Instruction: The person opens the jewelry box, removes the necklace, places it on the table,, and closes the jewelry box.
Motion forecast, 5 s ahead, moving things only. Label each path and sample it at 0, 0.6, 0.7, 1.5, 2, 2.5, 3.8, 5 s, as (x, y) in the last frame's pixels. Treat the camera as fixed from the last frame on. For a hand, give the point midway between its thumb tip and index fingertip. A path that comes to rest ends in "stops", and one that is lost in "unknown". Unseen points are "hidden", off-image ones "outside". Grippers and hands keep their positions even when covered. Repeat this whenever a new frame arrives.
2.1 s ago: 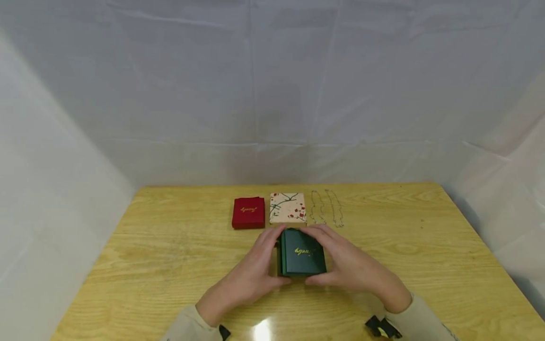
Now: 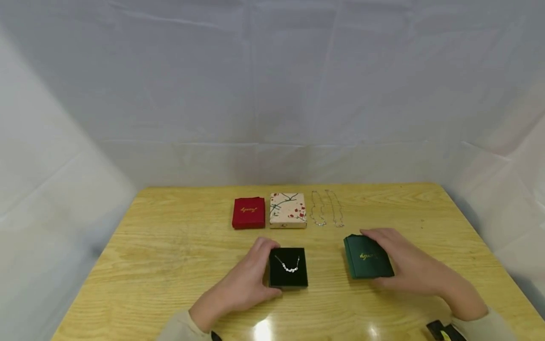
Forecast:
green jewelry box lid with gold lettering: (369, 257) (386, 264) (388, 266) (394, 273) stops
right hand: (354, 252) (371, 261) (373, 263) (381, 272) (381, 273) (370, 261) (292, 262) (293, 262)

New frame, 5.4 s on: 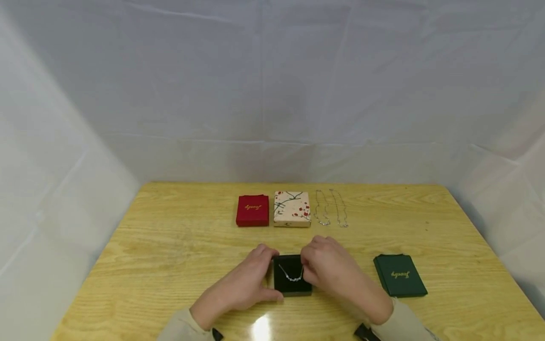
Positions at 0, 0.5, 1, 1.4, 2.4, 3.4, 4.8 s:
black foam insert pad: (293, 274) (293, 274) (293, 274) (293, 267) (293, 260) stops
silver necklace with curved pendant: (293, 279) (293, 281) (293, 281) (294, 272) (293, 264) stops
left hand: (275, 271) (275, 271) (276, 271) (275, 272) (274, 255) stops
right hand: (300, 264) (295, 263) (296, 261) (298, 253) (298, 244) (294, 246) (285, 263)

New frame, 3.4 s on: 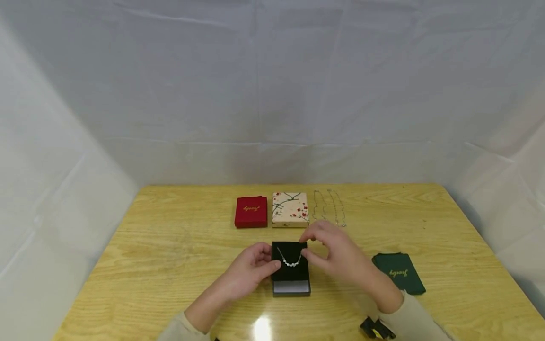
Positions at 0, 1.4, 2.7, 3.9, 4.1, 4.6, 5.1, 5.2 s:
silver necklace with curved pendant: (291, 264) (288, 263) (288, 247) (283, 233) (284, 233) (290, 231) (300, 229) (302, 228)
right hand: (293, 247) (284, 263) (282, 245) (277, 232) (277, 231) (283, 231) (293, 228) (296, 227)

